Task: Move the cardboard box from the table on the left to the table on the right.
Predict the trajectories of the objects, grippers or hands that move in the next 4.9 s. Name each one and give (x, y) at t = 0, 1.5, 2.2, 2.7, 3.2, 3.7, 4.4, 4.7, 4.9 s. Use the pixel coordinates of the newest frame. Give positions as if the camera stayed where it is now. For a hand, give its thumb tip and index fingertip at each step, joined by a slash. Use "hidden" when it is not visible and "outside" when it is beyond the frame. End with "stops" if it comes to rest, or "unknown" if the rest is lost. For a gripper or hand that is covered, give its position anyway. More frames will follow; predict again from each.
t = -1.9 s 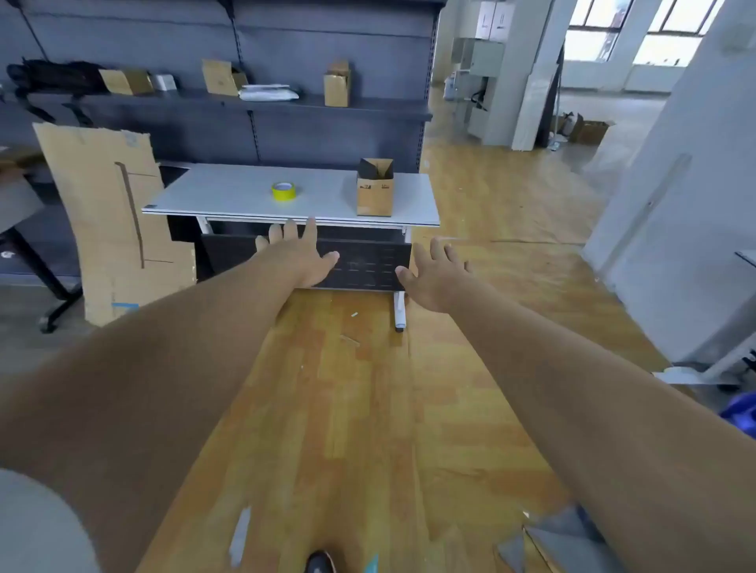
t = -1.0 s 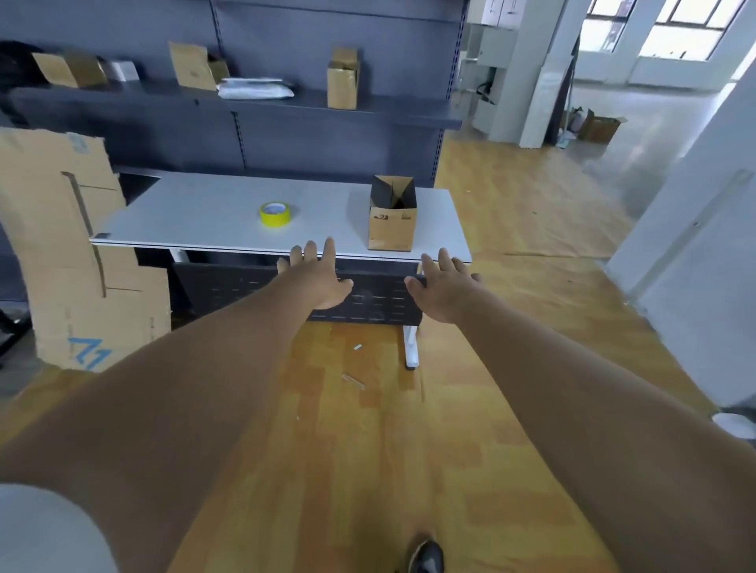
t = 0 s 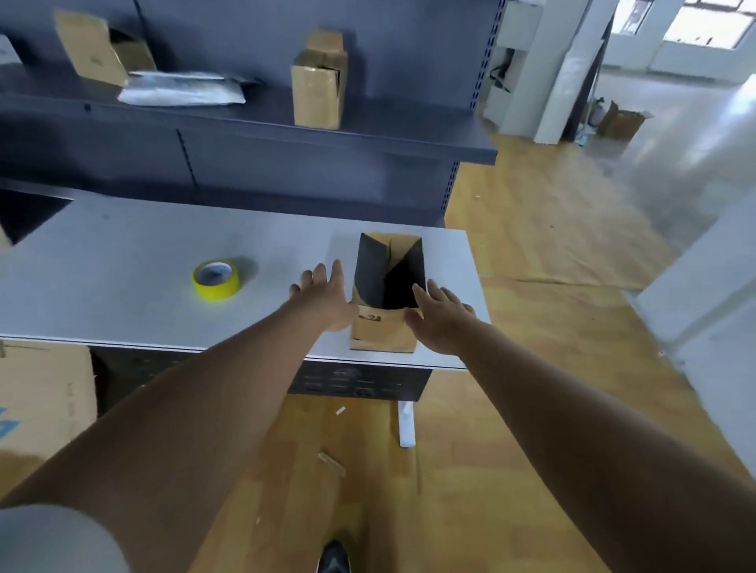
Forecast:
open cardboard box with black inner flaps: (387, 292) (476, 289) outside outside outside outside outside outside outside
left hand: (355, 299)/(336, 255) (425, 286)/(425, 283) (700, 440)/(690, 447) outside outside outside outside outside outside
right hand: (406, 308)/(416, 282) (510, 321)/(507, 320) outside outside outside outside outside outside outside

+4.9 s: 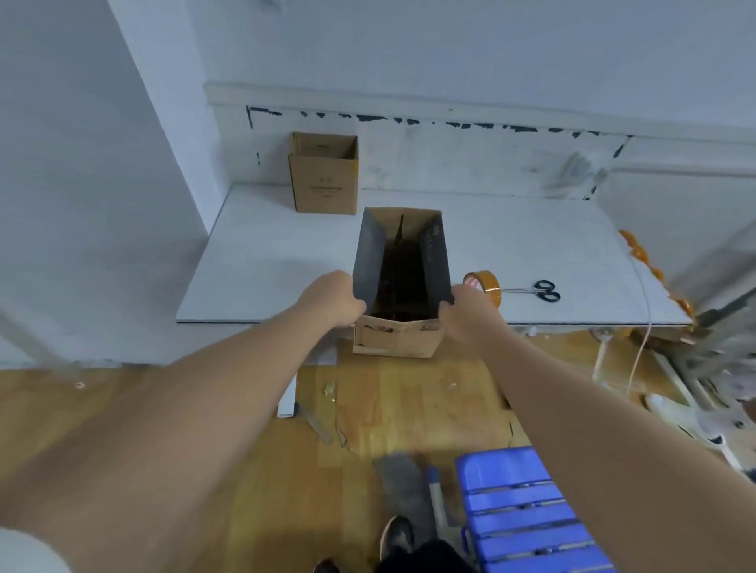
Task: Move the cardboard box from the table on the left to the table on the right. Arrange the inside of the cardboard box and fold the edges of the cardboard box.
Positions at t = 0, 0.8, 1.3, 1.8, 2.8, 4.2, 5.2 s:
open cardboard box with black inner flaps: (400, 282) (441, 195) (464, 181) (487, 187) (507, 231) (524, 251) (525, 254)
left hand: (353, 303)/(345, 305) (411, 208)/(405, 209) (436, 192)/(431, 198) (466, 199)/(462, 203) (485, 228)/(482, 237) (508, 223)/(505, 215) (520, 241)/(525, 245)
right hand: (447, 304)/(447, 308) (474, 208)/(475, 213) (496, 194)/(498, 201) (512, 191)/(520, 198) (540, 218)/(533, 231) (560, 220)/(563, 214) (523, 246)/(526, 247)

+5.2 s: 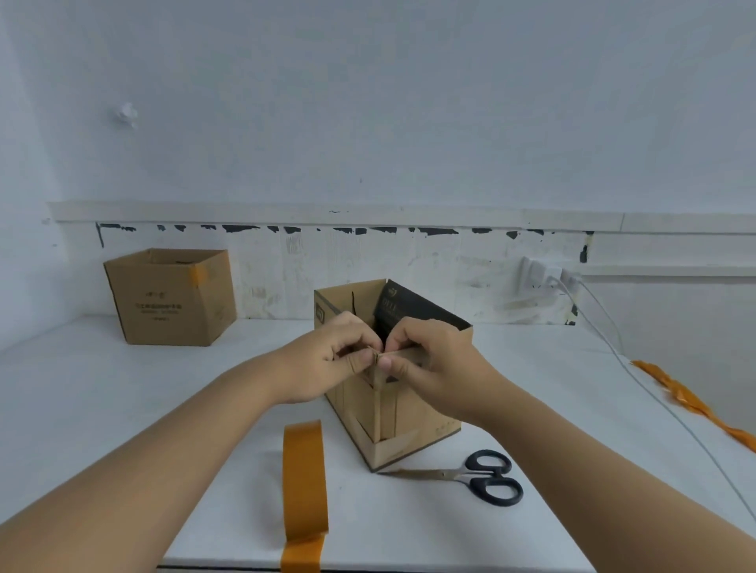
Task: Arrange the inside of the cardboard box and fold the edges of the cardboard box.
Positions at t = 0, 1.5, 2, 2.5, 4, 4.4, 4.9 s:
right hand: (377, 359)/(387, 362) (381, 350)/(402, 361) (385, 350)/(399, 359) (382, 349)/(395, 357) (381, 353)/(399, 349) (376, 349)/(387, 349) (377, 349)/(388, 350)

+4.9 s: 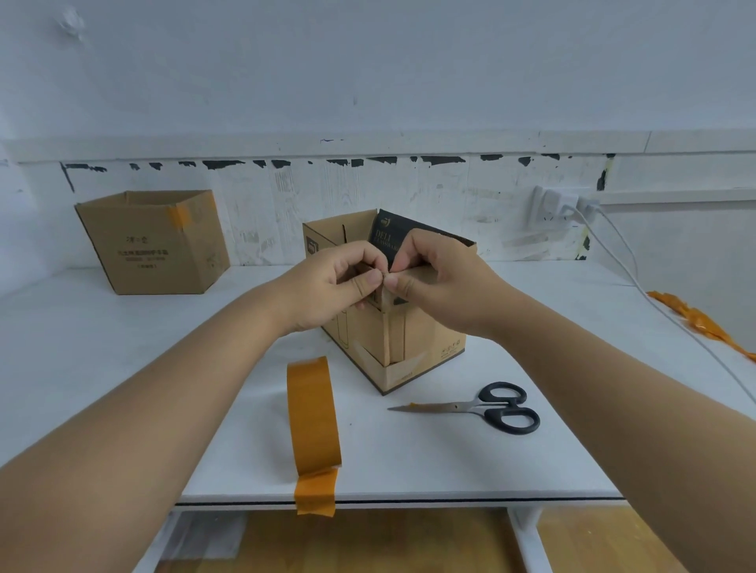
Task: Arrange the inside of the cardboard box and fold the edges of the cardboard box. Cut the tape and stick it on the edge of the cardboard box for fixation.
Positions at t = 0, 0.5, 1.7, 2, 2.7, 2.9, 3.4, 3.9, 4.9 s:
left hand: (379, 275)/(391, 278) (377, 275)/(386, 278) (375, 277)/(381, 280) (381, 277)/(387, 281) (379, 284)/(384, 282) (379, 284)/(384, 282) (383, 281)/(389, 266) (311, 297)/(305, 265) (323, 509)/(307, 476)
right hand: (384, 279)/(396, 279) (383, 283)/(395, 277) (377, 276)/(393, 278) (380, 295)/(400, 277) (377, 297)/(396, 277) (379, 306)/(396, 280) (382, 298)/(392, 274) (417, 273)/(391, 241) (319, 456)/(319, 458)

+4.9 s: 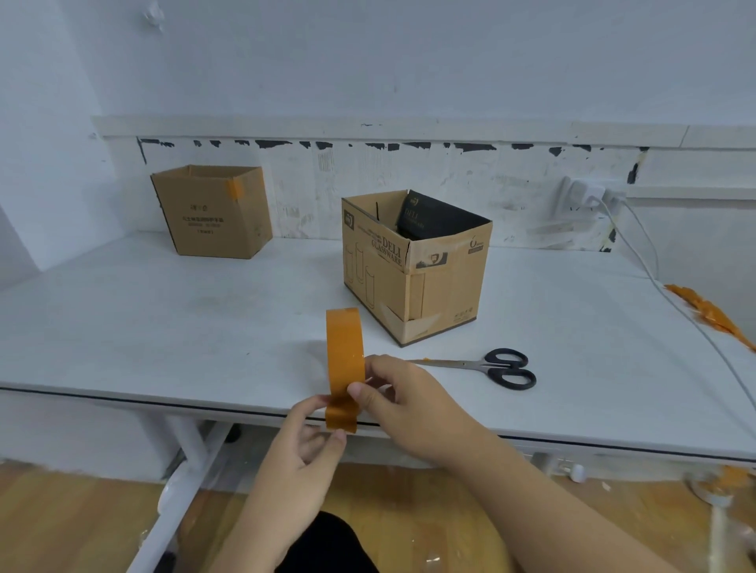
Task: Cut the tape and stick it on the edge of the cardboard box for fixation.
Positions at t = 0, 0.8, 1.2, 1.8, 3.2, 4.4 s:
left hand: (347, 424)/(337, 397) (340, 421)/(335, 402) (329, 441)/(313, 439) (319, 458)/(289, 468) (347, 439)/(333, 448) (341, 451)/(352, 454)
right hand: (348, 380)/(348, 384) (336, 392)/(348, 391) (334, 393)/(347, 393) (329, 369)/(340, 367) (337, 385)/(355, 387) (506, 373)/(506, 366)

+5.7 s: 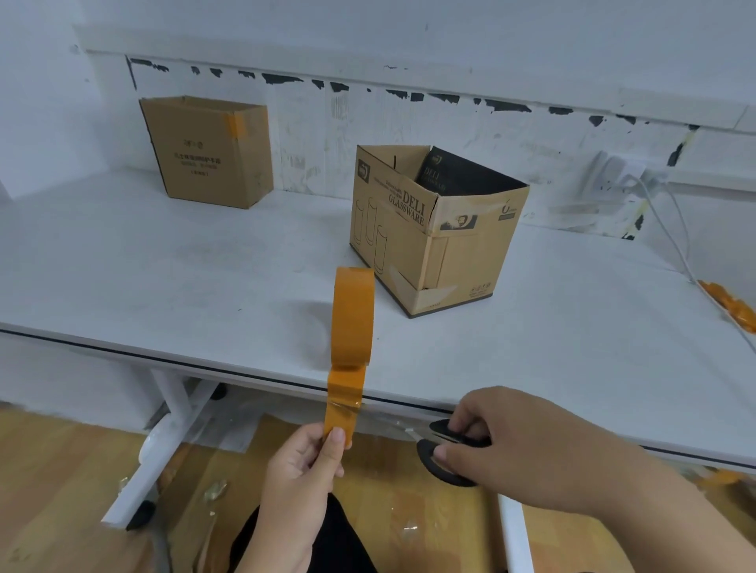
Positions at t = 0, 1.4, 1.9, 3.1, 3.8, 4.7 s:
black-handled scissors: (423, 434) (485, 361) stops
short piece of orange tape: (339, 426) (434, 344) (446, 303) (445, 236) (433, 216) (436, 212)
left hand: (340, 434)/(351, 437) (439, 365)/(454, 330) (457, 302)/(479, 289) (442, 221)/(443, 234) (420, 208)/(424, 196) (423, 202)/(424, 205)
right hand: (429, 444)/(445, 437) (460, 351)/(444, 333) (456, 286)/(449, 313) (458, 223)/(457, 241) (447, 200)/(445, 206) (448, 195)/(454, 203)

